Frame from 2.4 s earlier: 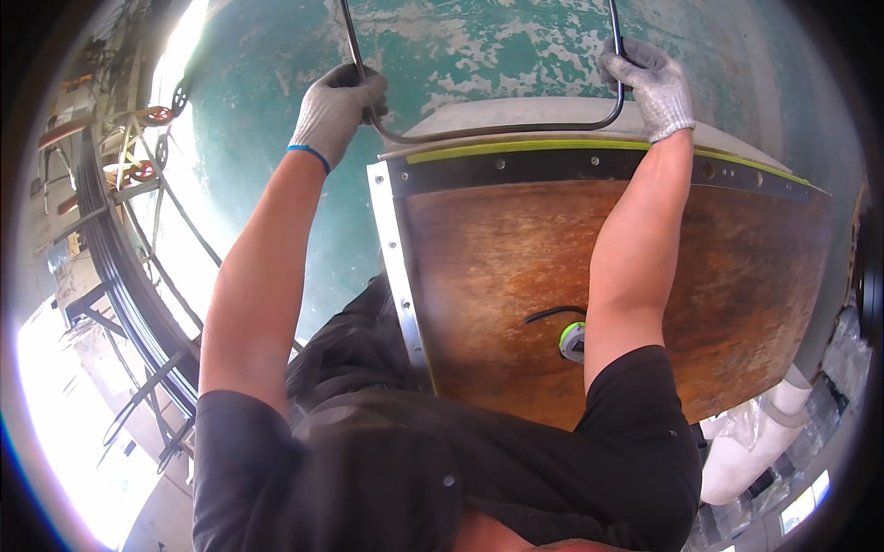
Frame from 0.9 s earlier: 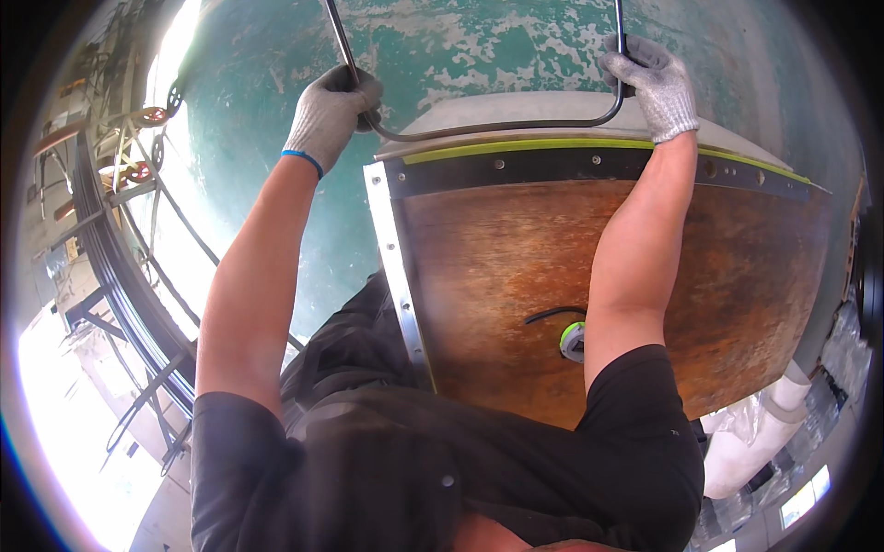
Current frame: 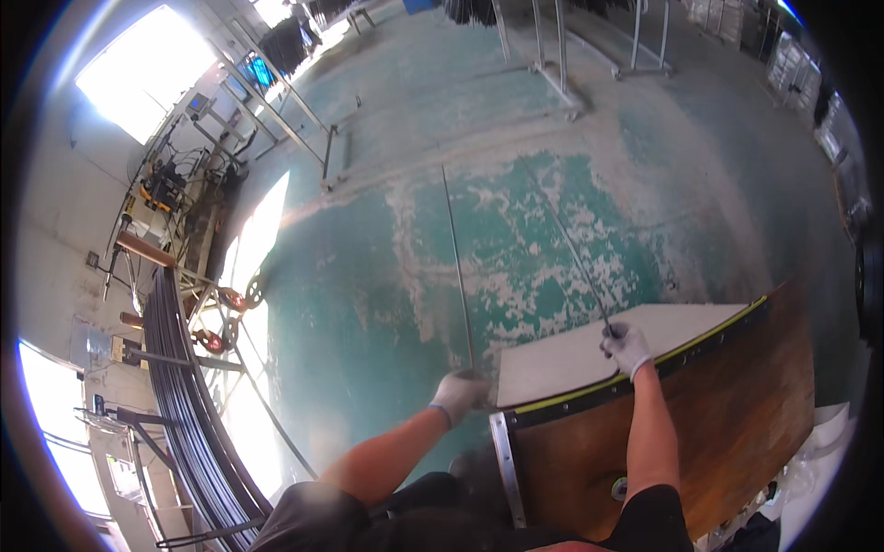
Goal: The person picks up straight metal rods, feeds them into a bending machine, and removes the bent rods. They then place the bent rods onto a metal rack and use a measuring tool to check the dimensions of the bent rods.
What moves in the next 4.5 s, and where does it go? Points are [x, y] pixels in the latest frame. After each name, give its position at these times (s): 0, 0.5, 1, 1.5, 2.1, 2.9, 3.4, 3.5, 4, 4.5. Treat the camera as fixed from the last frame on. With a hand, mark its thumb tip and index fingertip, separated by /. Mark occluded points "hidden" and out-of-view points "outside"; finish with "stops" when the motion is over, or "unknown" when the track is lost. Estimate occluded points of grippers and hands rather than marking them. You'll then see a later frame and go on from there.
U-shaped bent black metal rod: [552, 396] [414, 380] [346, 292] [329, 208] [415, 99] [572, 29] outside outside outside outside
left hand: [486, 383]/[485, 381] [353, 344]/[354, 342] [310, 289]/[310, 285] [295, 214]/[298, 219] [389, 115]/[398, 120] [546, 37]/[548, 43] outside outside outside outside
right hand: [604, 341]/[604, 338] [473, 364]/[477, 360] [390, 295]/[398, 296] [354, 198]/[371, 196] [448, 61]/[454, 73] [608, 8]/[610, 25] [641, 26]/[651, 31] [648, 49]/[657, 56] [668, 94]/[669, 101] [674, 71]/[674, 75]

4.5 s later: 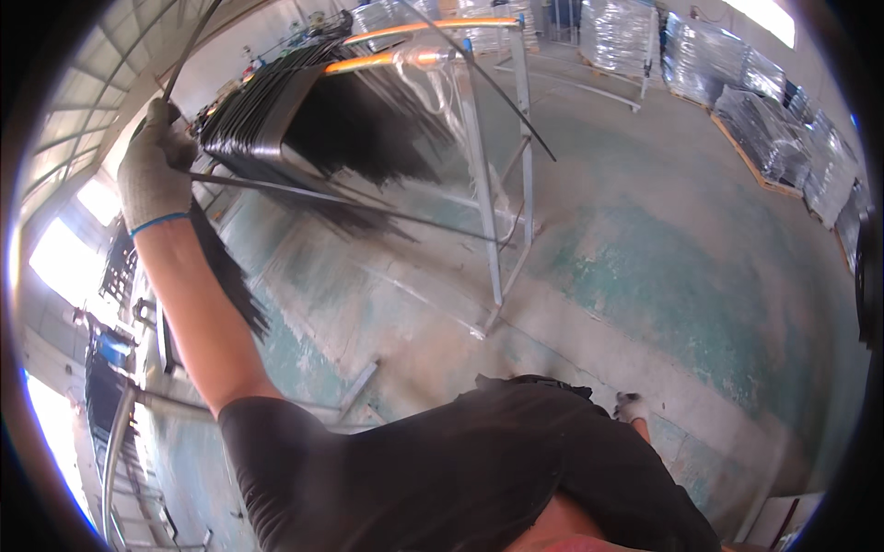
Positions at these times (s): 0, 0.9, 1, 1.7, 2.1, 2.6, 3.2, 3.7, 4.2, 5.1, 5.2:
U-shaped bent black metal rod: [197, 34] [139, 42] [148, 51] hidden hidden hidden hidden hidden hidden hidden hidden
left hand: [153, 101]/[173, 110] [115, 131]/[112, 129] [126, 116]/[125, 122] [467, 210]/[465, 204] [689, 395]/[690, 389] [721, 485]/[721, 479] [752, 499]/[752, 498] [746, 519]/[745, 517] [736, 515]/[734, 513] outside unknown
right hand: [621, 393]/[621, 398] [597, 370]/[597, 377] [596, 374]/[595, 382] [624, 442]/[630, 445] [647, 504]/[648, 506] [684, 549]/outside outside [708, 548]/[706, 549] [704, 534]/[700, 537] unknown

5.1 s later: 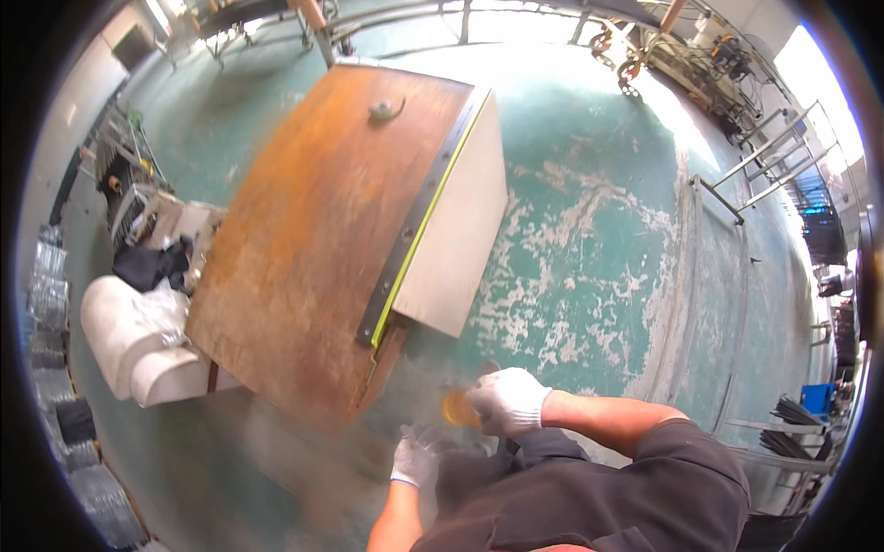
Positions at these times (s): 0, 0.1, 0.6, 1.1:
clear bottle of amber tea: [464, 407] [472, 407] [458, 313] [452, 295]
left hand: [412, 429]/[430, 420] [439, 416]/[450, 396] [420, 285]/[474, 276] [408, 278]/[451, 277]
right hand: [488, 419]/[490, 410] [505, 417]/[504, 406] [521, 318]/[478, 295] [514, 266]/[529, 217]

